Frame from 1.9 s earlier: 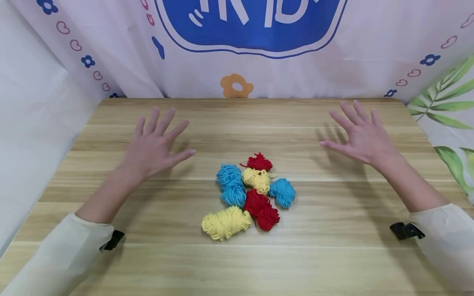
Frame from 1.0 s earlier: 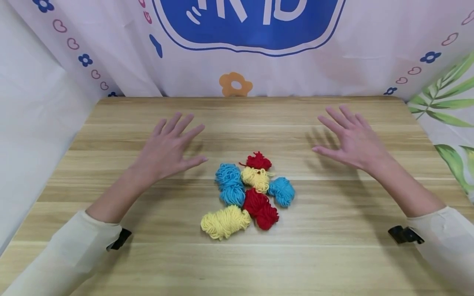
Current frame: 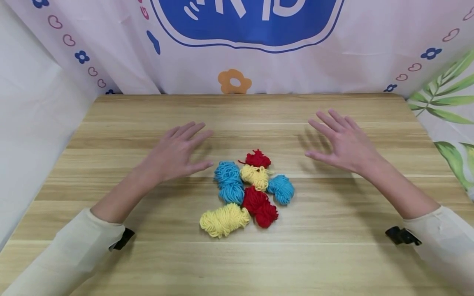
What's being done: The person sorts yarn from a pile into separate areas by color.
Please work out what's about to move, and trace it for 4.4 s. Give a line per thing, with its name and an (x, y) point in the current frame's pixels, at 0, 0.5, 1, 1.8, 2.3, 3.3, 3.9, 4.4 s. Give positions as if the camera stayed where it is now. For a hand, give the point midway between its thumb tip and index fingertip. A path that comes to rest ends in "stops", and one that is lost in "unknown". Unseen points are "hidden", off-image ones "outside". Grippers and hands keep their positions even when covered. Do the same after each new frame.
left hand: (207, 148) (210, 153) (215, 156) (221, 170) (224, 176) (224, 177) (220, 177) (218, 176)
right hand: (302, 137) (299, 142) (294, 145) (287, 153) (282, 158) (280, 162) (277, 166) (276, 167)

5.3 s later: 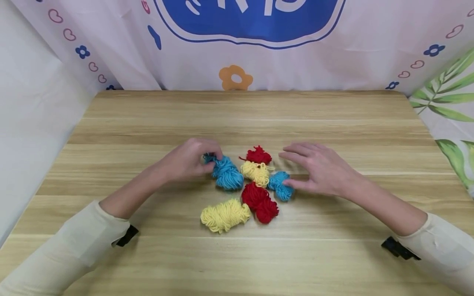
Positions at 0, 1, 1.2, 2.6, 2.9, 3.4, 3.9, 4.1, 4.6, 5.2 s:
large blue yarn bundle: (224, 171) (210, 148) (206, 144) (178, 126) (175, 124) (171, 122) (163, 124) (160, 127) (159, 130) (161, 137)
left hand: (211, 164) (194, 143) (189, 138) (161, 122) (157, 120) (153, 119) (145, 120) (142, 122) (139, 125) (141, 131)
right hand: (275, 169) (272, 175) (270, 177) (270, 185) (270, 185) (271, 187) (271, 188) (271, 189) stops

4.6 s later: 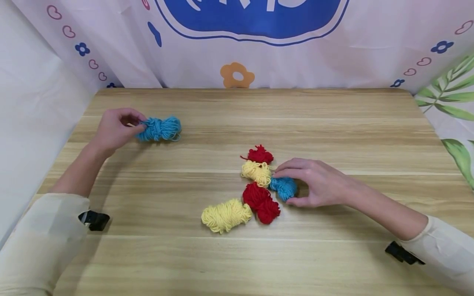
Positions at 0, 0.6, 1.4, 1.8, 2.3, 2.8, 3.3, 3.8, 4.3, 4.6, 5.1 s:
small blue yarn ball: (284, 187) (285, 188) (286, 188) (287, 185) (287, 181) (288, 175) (285, 170) (283, 166) (281, 163) (280, 161) (277, 156)
left hand: (139, 124) (141, 130) (142, 132) (141, 130) (144, 128) (149, 131) (158, 138) (163, 143) (167, 146) (170, 148) (173, 150)
right hand: (273, 190) (274, 192) (275, 191) (275, 188) (277, 185) (278, 179) (275, 173) (273, 169) (272, 166) (271, 164) (267, 159)

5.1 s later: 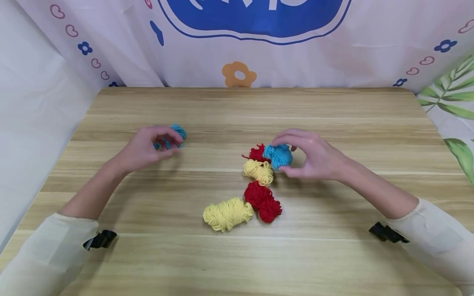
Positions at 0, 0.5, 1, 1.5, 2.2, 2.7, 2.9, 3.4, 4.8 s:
small blue yarn ball: (278, 155) (273, 149) (264, 146) (257, 144) (249, 142) (246, 139) (244, 139) (240, 136) (230, 132)
left hand: (175, 149) (180, 150) (188, 150) (193, 154) (201, 160) (203, 168) (203, 171) (205, 180) (210, 207)
right hand: (269, 158) (263, 152) (255, 148) (247, 146) (239, 145) (235, 142) (234, 141) (231, 139) (220, 134)

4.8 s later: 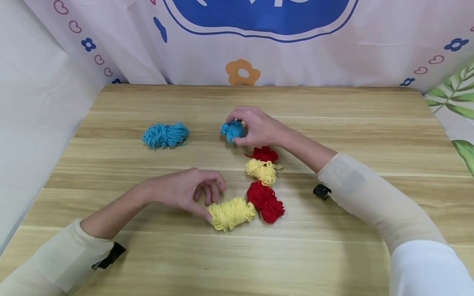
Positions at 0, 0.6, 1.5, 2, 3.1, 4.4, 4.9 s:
small blue yarn ball: (233, 131) (229, 131) (228, 129) (226, 129) (216, 134) stops
large yellow yarn bundle: (230, 214) (230, 214) (229, 214) (229, 215) (229, 214) (230, 209) (228, 204)
left hand: (212, 206) (209, 210) (204, 212) (203, 214) (205, 212) (207, 200) (205, 192)
right hand: (223, 133) (218, 133) (217, 130) (217, 132) (219, 130) (238, 130) (244, 133)

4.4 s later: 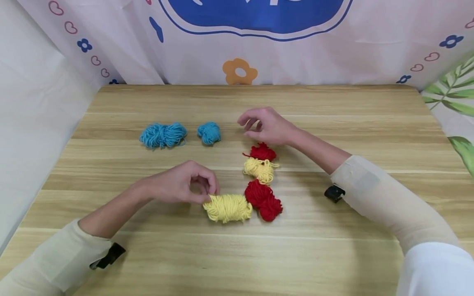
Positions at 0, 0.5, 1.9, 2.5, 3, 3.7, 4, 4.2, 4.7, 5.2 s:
large yellow yarn bundle: (227, 208) (225, 203) (228, 167) (228, 153) (230, 138) (233, 126) (236, 123) (236, 122) (243, 118) (245, 116)
left hand: (204, 199) (203, 192) (203, 155) (203, 141) (204, 132) (207, 127) (210, 125) (213, 123) (220, 120) (222, 117)
right hand: (235, 130) (241, 132) (256, 134) (260, 139) (264, 143) (264, 149) (263, 153) (263, 156) (263, 161) (262, 164)

